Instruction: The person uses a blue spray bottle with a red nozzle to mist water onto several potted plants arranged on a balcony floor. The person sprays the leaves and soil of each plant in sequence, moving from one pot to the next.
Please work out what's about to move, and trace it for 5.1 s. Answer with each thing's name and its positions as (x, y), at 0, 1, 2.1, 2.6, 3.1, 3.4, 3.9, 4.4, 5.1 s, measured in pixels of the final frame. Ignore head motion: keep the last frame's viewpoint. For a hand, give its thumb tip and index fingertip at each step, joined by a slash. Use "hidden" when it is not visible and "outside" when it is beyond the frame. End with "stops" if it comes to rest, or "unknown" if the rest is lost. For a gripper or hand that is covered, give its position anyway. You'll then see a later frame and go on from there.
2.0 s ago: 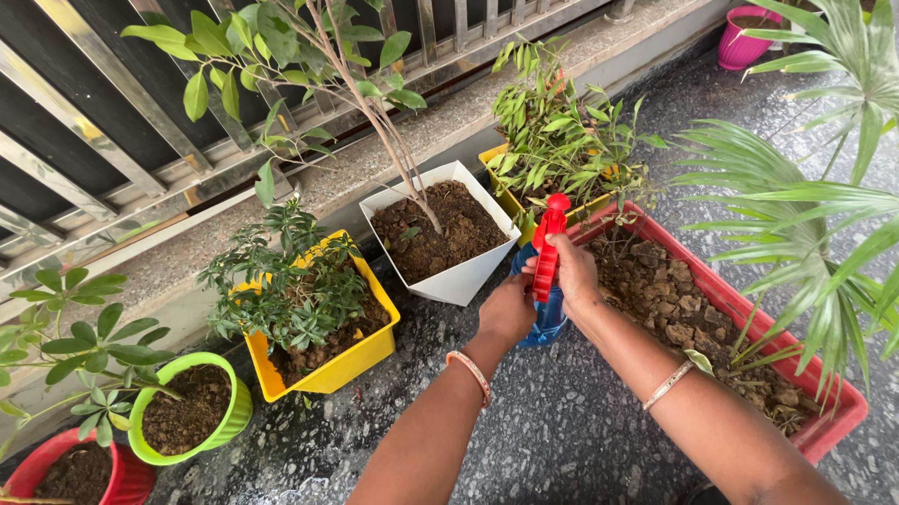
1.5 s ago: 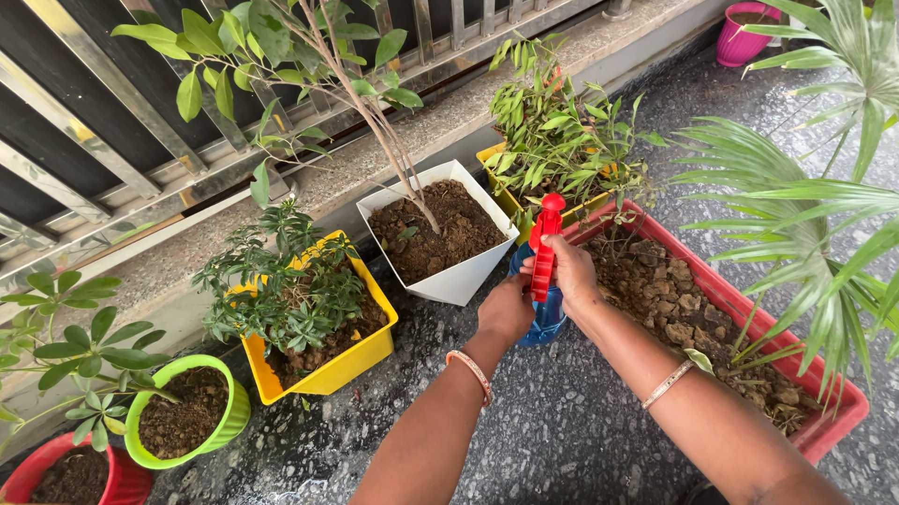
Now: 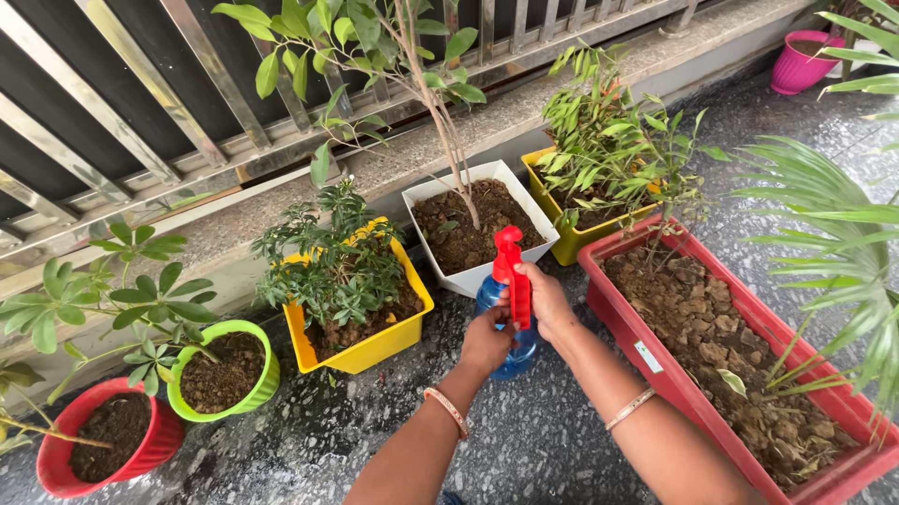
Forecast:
left hand: (517, 327)/(515, 318) (506, 333)/(504, 317) (502, 333)/(498, 319) (511, 341)/(499, 317) (522, 345)/(510, 318) stops
right hand: (522, 264)/(505, 281) (507, 269)/(493, 286) (500, 270)/(488, 284) (505, 266)/(492, 278) (513, 270)/(502, 278) (516, 266)/(503, 278) stops

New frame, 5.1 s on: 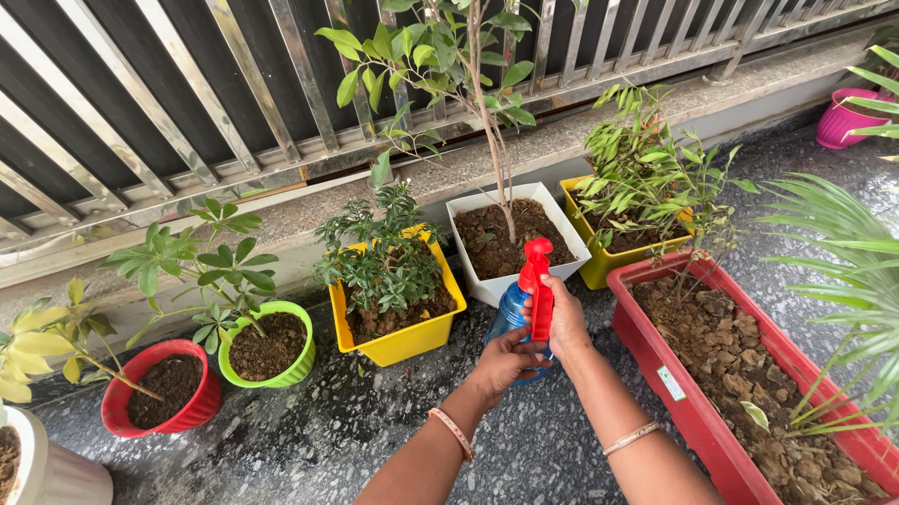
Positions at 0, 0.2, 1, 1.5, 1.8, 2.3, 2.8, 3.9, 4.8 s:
blue spray bottle with red nozzle: (524, 316) (523, 314) (518, 321) (516, 324) (514, 325) (512, 324) (508, 322) (419, 360) (403, 396)
left hand: (542, 358)/(531, 327) (543, 359)/(531, 327) (539, 362)/(526, 330) (536, 346)/(527, 337) (535, 344)/(527, 336) (532, 344)/(525, 333) (533, 344)/(527, 334) (422, 355)/(426, 348) (399, 409)/(400, 376)
right hand: (547, 276)/(531, 289) (547, 276)/(532, 289) (537, 287)/(524, 295) (537, 281)/(520, 298) (535, 284)/(521, 299) (532, 286)/(519, 296) (523, 289)/(511, 296) (426, 308)/(417, 325) (428, 311)/(413, 330)

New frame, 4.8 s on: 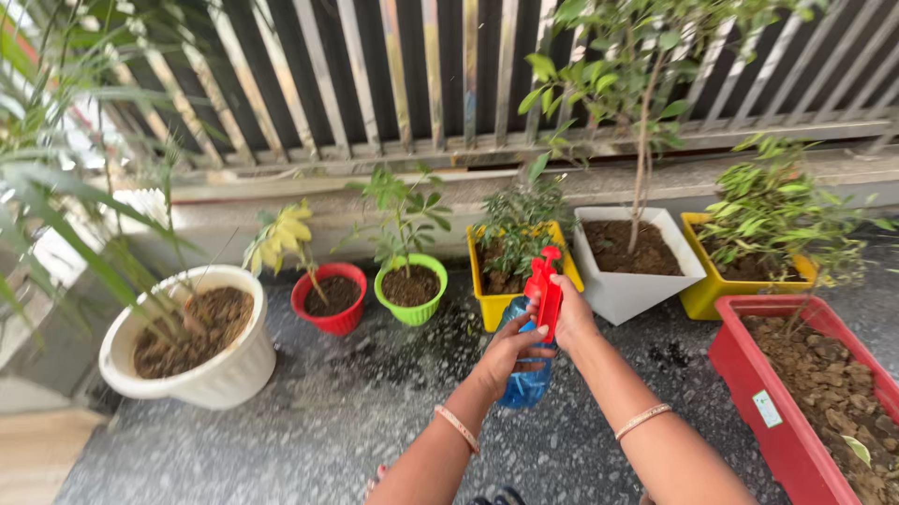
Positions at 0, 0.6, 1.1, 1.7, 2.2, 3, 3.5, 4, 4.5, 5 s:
blue spray bottle with red nozzle: (530, 334) (513, 346) (473, 337) (422, 329) (434, 340) (429, 339) (428, 344) stops
left hand: (543, 328)/(534, 315) (524, 343)/(514, 329) (479, 340)/(474, 333) (408, 306)/(424, 317) (411, 305)/(426, 319) (422, 303)/(428, 316) (423, 309)/(429, 319) stops
right hand: (557, 277)/(540, 291) (536, 296)/(521, 312) (487, 295)/(477, 311) (424, 303)/(411, 313) (427, 327)/(429, 319) (428, 352)/(436, 302) stops

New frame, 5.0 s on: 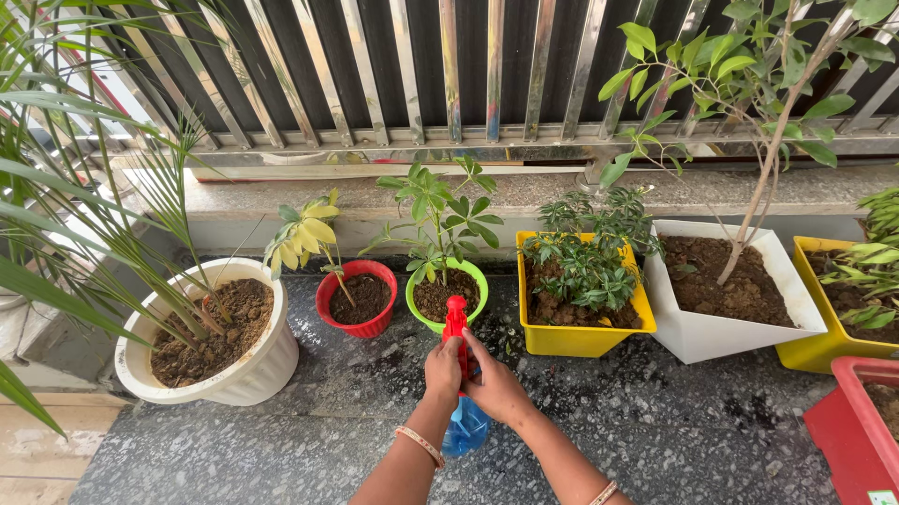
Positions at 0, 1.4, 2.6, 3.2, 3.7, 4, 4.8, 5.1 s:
blue spray bottle with red nozzle: (462, 380) (461, 380) (457, 376) (460, 378) (461, 376) (461, 377) (450, 372) (409, 366)
left hand: (456, 336)/(464, 344) (453, 333)/(464, 347) (452, 329)/(463, 341) (450, 328)/(462, 345) (452, 331)/(463, 343) (456, 337)/(464, 343) (440, 333)/(452, 339) (384, 325)/(405, 334)
right hand: (460, 383)/(468, 327) (458, 380)/(465, 330) (457, 380)/(466, 323) (456, 383)/(462, 326) (456, 382)/(465, 326) (457, 383)/(466, 328) (448, 385)/(456, 331) (417, 403)/(422, 341)

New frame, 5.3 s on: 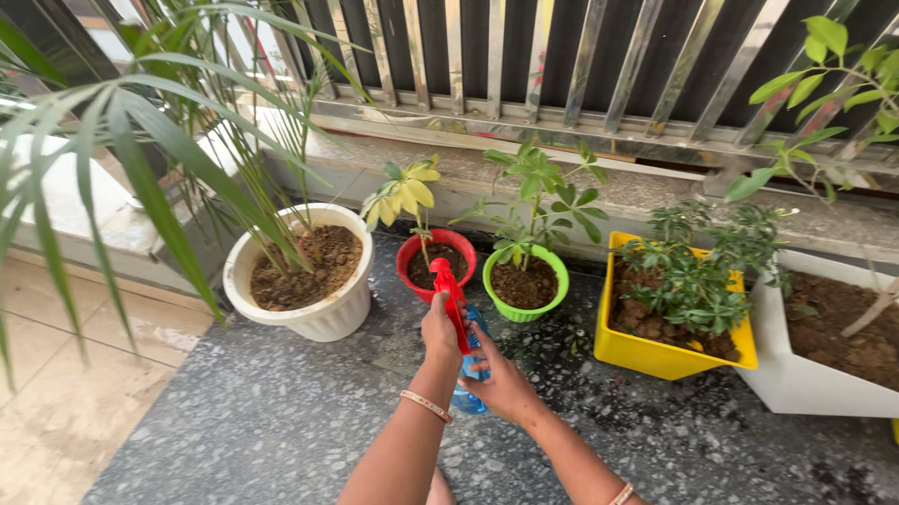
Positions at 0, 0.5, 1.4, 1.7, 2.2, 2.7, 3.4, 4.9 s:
blue spray bottle with red nozzle: (462, 339) (445, 331) (453, 341) (452, 339) (373, 348) (355, 342) (348, 345) (345, 342)
left hand: (442, 292)/(461, 303) (430, 292)/(443, 299) (440, 300)/(450, 308) (432, 296)/(448, 308) (353, 307)/(369, 317) (331, 307)/(347, 315) (325, 303)/(341, 311) (320, 304)/(338, 310)
right hand: (461, 383)/(477, 324) (441, 385)/(450, 328) (443, 393)/(458, 333) (441, 392)/(455, 333) (376, 408)/(371, 347) (348, 423)/(341, 350) (339, 422)/(333, 345) (336, 428)/(331, 342)

